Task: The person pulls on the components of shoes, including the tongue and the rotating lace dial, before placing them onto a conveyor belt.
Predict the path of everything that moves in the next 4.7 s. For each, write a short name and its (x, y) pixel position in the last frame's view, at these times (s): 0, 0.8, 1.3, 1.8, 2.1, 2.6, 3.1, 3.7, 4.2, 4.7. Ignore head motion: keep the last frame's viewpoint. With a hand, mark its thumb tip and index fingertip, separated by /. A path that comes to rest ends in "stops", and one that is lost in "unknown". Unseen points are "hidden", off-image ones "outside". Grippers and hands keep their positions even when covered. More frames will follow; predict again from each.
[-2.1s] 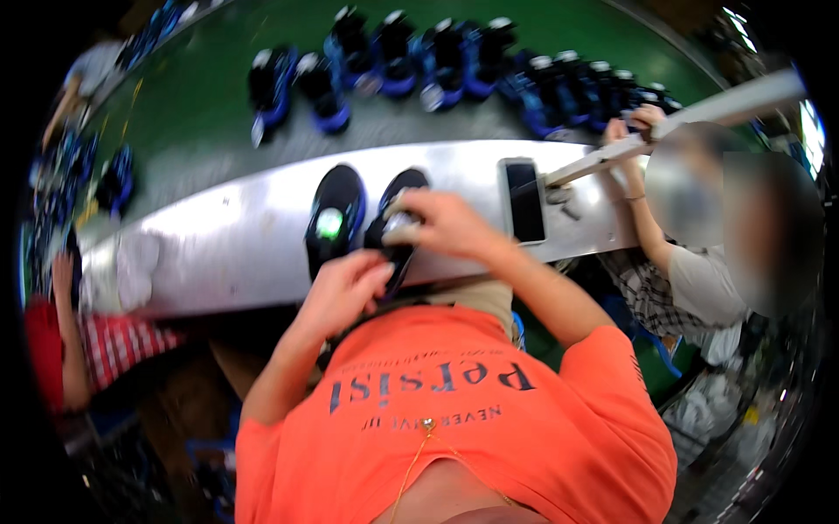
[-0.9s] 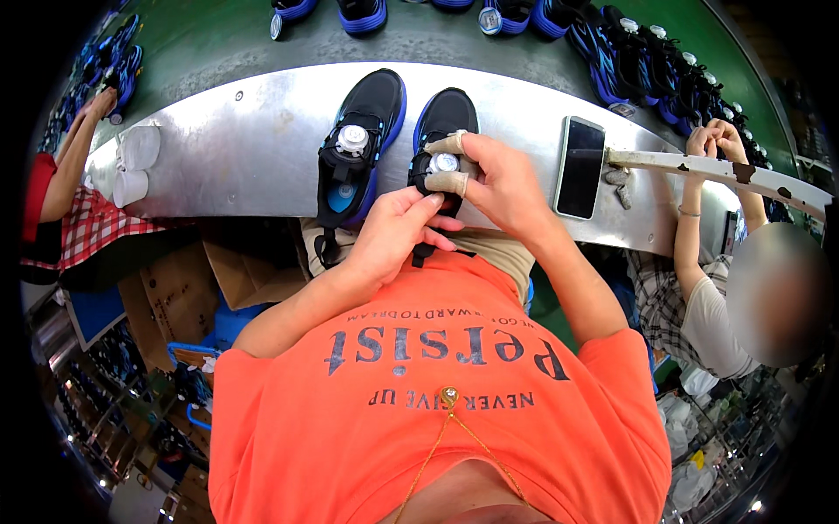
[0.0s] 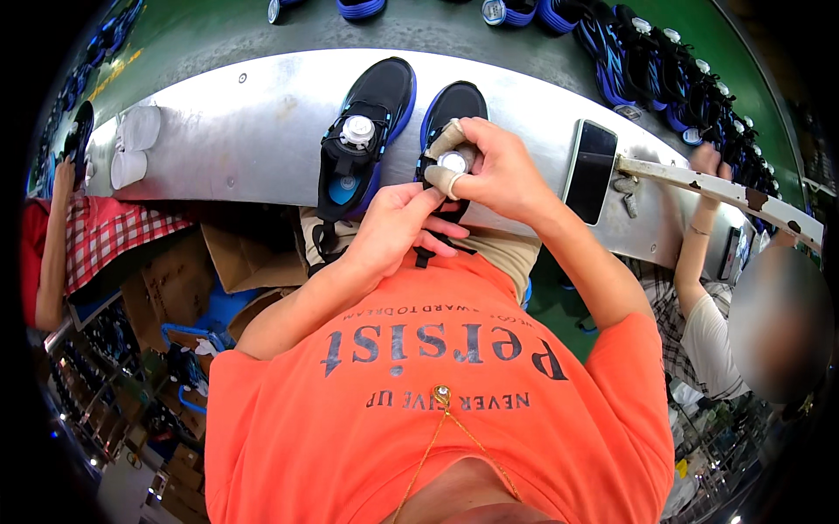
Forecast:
black and blue dial sneaker: (364, 138) (364, 138) (369, 146) (362, 177) (356, 176) (345, 174) (344, 172) (388, 136) (277, 4) outside
black and blue dial sneaker: (451, 151) (450, 153) (444, 177) (444, 177) (444, 177) (444, 177) (444, 177) (454, 170) outside outside
black and blue dial sneaker: outside outside outside hidden hidden hidden hidden outside outside (402, 106)
black and blue dial sneaker: outside outside outside hidden hidden hidden hidden outside outside (462, 149)
left hand: (441, 185)/(454, 200) (443, 183)/(458, 197) (387, 152)/(387, 126) (374, 175)/(379, 142) (369, 189)/(385, 141) (357, 193)/(380, 154) (357, 208)/(358, 169) (439, 220)/(426, 217) (324, 9)/(327, 10) (368, 135)/(366, 98)
right hand: (440, 179)/(440, 156) (457, 180)/(441, 140) (378, 92)/(375, 60) (346, 119)/(331, 102) (346, 115)/(336, 99) (341, 115)/(332, 98) (355, 115)/(346, 95) outside outside (397, 234)/(390, 184)

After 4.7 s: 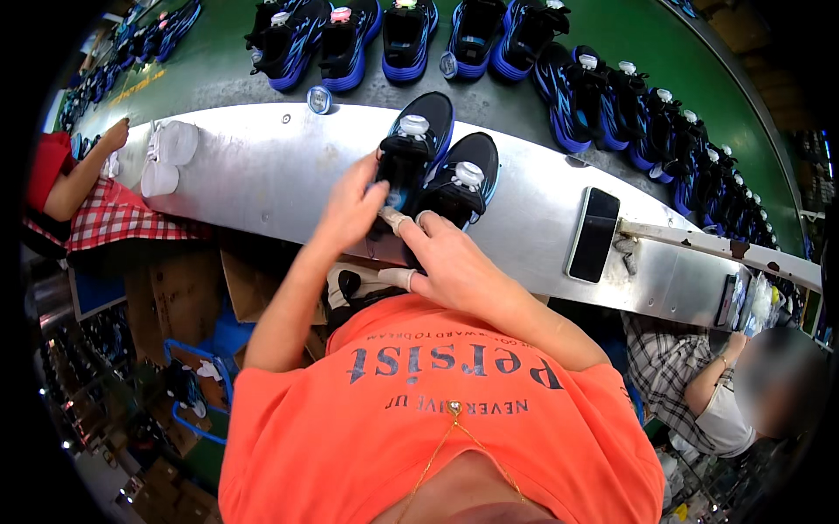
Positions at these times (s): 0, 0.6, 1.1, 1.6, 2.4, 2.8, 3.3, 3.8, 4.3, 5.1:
black and blue dial sneaker: (412, 155) (407, 146) (407, 146) (407, 146) (407, 149) (420, 174) (443, 169) (450, 176) (455, 178) (469, 186)
black and blue dial sneaker: (458, 187) (452, 193) (463, 202) (456, 199) (476, 239) (476, 239) (476, 239) (476, 239) (476, 239) (503, 229)
black and blue dial sneaker: (527, 39) (527, 39) (527, 39) (527, 39) (527, 39) (527, 39) (527, 39) (527, 39) (527, 39) (399, 132)
left hand: (379, 180)/(381, 147) (413, 196)/(408, 191) (419, 185)/(411, 182) (448, 222)/(437, 231) (378, 147)/(378, 133) (395, 156)/(399, 150) (419, 175)/(404, 182) (437, 197)/(436, 202) (458, 154)/(427, 166) (374, 208)/(362, 170)
right hand: (397, 271)/(395, 224) (459, 221)/(433, 172) (468, 222)/(455, 184) (472, 209)/(462, 176) (461, 133)/(421, 91) (431, 182)/(415, 134) (444, 194)/(428, 151) (453, 180)/(458, 161) (484, 175)/(484, 160) (523, 251)/(510, 213)

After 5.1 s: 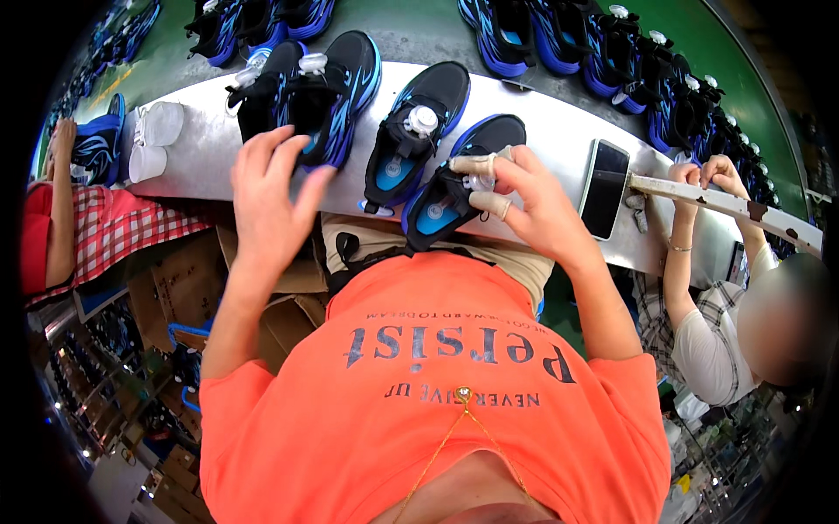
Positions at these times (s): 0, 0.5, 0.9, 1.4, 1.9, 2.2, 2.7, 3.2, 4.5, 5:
black and blue dial sneaker: (416, 135) (416, 135) (432, 147) (433, 147) (433, 147) (433, 147) (435, 154) (434, 181) (416, 120) outside
black and blue dial sneaker: (463, 181) (485, 179) (486, 177) (491, 168) (493, 169) (495, 168) (491, 194) (491, 194) (490, 147) outside
black and blue dial sneaker: (498, 33) (498, 33) (498, 33) (498, 33) (498, 33) (498, 33) (498, 33) (498, 33) (436, 4) outside
black and blue dial sneaker: (556, 33) (556, 33) (556, 33) (556, 33) (556, 33) (556, 33) (556, 33) (556, 33) outside (555, 13)
left hand: (327, 177)/(310, 143) (401, 154)/(393, 136) (423, 166)/(445, 140) (482, 220)/(488, 227) (485, 214)/(496, 226) (486, 213)/(499, 223) (446, 155)/(447, 129) (441, 177)/(455, 138) (418, 158)/(413, 157) outside
right hand: (481, 202)/(463, 165) (485, 191)/(495, 169) (490, 208)/(476, 173) (499, 198)/(491, 165) (498, 203)/(491, 168) (501, 203)/(491, 171) (462, 105)/(459, 80) (406, 111)/(401, 95) (462, 50)/(474, 30) (535, 46)/(552, 30)

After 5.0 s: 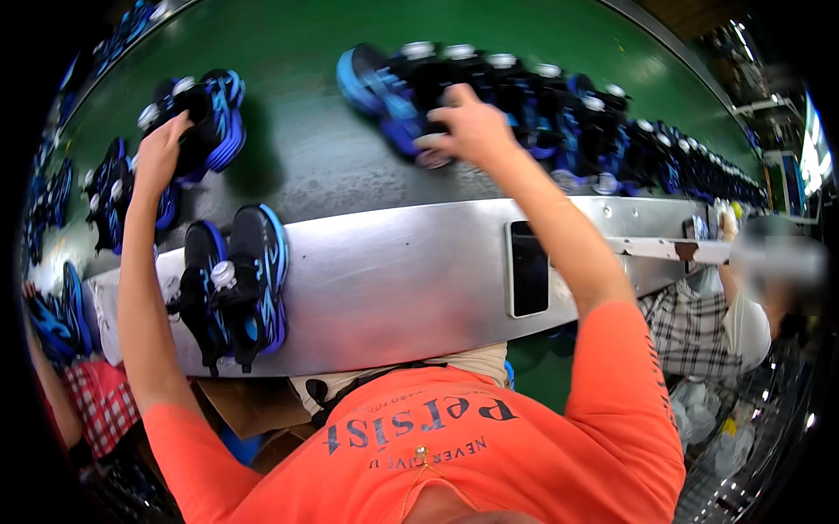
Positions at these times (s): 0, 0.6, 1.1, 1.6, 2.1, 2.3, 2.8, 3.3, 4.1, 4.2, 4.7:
black and blue dial sneaker: (177, 124) (146, 200) stops
black and blue dial sneaker: (214, 124) (178, 192) stops
black and blue dial sneaker: (384, 101) (342, 271) (328, 275) (328, 275) (328, 275) (328, 275) (328, 275) (327, 295) (363, 303) stops
black and blue dial sneaker: (430, 98) (402, 274) (410, 310) (405, 315) (400, 299) (403, 303) (412, 334) (401, 374) stops
left hand: (180, 121)/(183, 127) (330, 294)/(315, 242) (382, 307)/(373, 295) (392, 283)/(380, 279) (411, 305)/(399, 313) (406, 306)/(402, 311) (397, 314)/(396, 312) (304, 298)/(298, 281) (352, 315)/(346, 317) (361, 320)/(359, 320) (374, 328)/(374, 334)
right hand: (420, 147)/(433, 119) (377, 375)/(368, 344) (429, 294)/(385, 257) (435, 303)/(411, 268) (437, 291)/(409, 265) (435, 293)/(417, 270) (409, 297)/(404, 265) (357, 253)/(296, 252) (386, 304)/(353, 288) (386, 314)/(353, 296) (375, 306)/(379, 285)

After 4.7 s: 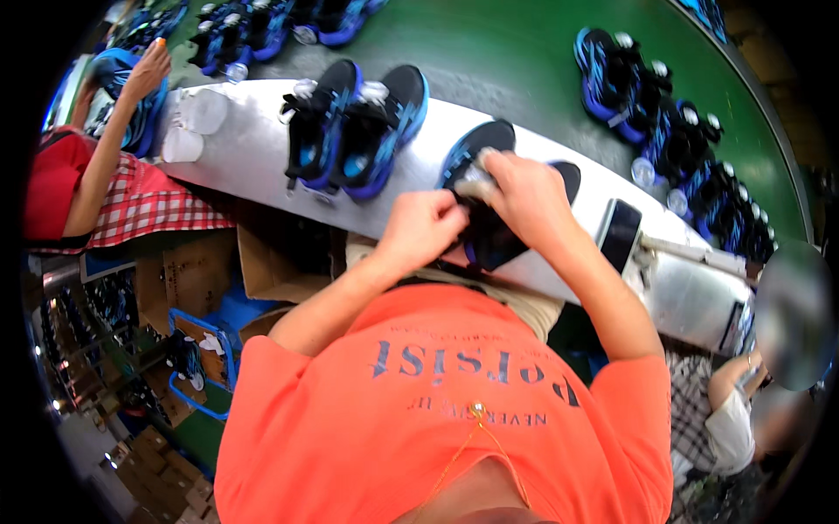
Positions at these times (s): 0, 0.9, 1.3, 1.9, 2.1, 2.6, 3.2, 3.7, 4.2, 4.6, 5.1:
black and blue dial sneaker: (468, 177) (488, 201) (506, 196) (506, 196) (506, 196) (506, 196) (506, 196) (506, 196) (478, 216) (477, 213) (478, 207)
black and blue dial sneaker: (518, 223) (551, 230) (561, 227) (540, 231) (561, 231) (534, 217) (540, 214) (534, 216) (524, 234) stops
left hand: (463, 214)/(457, 222) (486, 223)/(504, 202) (520, 265)/(515, 261) (502, 251)/(531, 242) (516, 264)/(527, 239) (518, 256)/(521, 263) (517, 254)/(525, 265) (516, 261)/(521, 272) (482, 227)/(495, 202) stops
right hand: (480, 187)/(491, 173) (541, 243)/(545, 217) (545, 234)/(542, 209) (522, 263)/(549, 216) (551, 258)/(556, 221) (532, 245)/(527, 220) (533, 247)/(526, 218) (527, 245)/(525, 218) (455, 153)/(456, 126) (447, 158)/(443, 138) (450, 157)/(445, 136)

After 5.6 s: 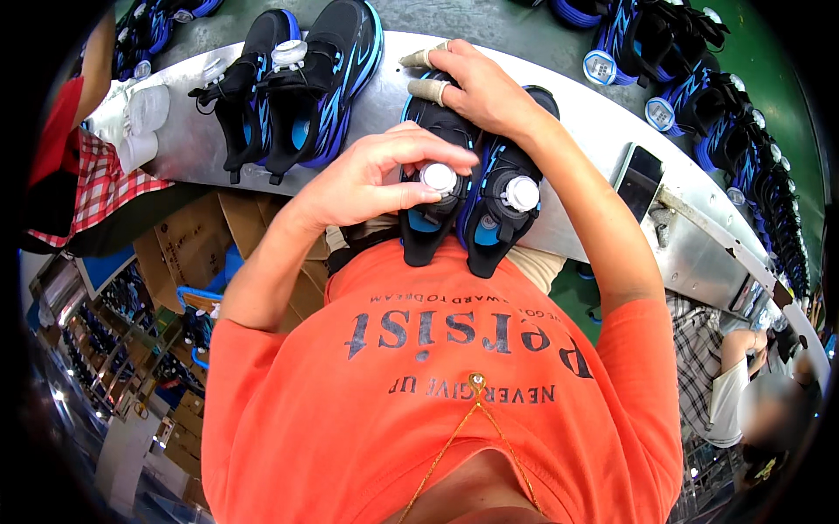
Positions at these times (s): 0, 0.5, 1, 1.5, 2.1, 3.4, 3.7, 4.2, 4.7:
black and blue dial sneaker: (437, 173) (443, 151) outside outside stops
black and blue dial sneaker: (510, 186) (518, 170) outside outside stops
black and blue dial sneaker: (558, 3) (558, 3) outside (461, 95) (475, 92) (475, 92) (473, 85) (491, 156) (498, 160)
black and blue dial sneaker: (615, 23) (615, 23) outside (536, 145) (537, 167) (559, 190) (550, 237) stops
left hand: (435, 197)/(466, 160) (488, 272)/(486, 242) outside (413, 116)/(419, 76) (483, 138)/(479, 130) (514, 211)/(512, 212) (440, 79)/(433, 67) (452, 123)/(447, 126) (486, 193)/(479, 203)
right hand: (419, 86)/(412, 59) (528, 11)/outside outside (442, 237)/(447, 199) (532, 175)/(523, 113) (548, 195)/(556, 162) (531, 109)/(505, 34) (514, 176)/(491, 140) (516, 193)/(509, 149)

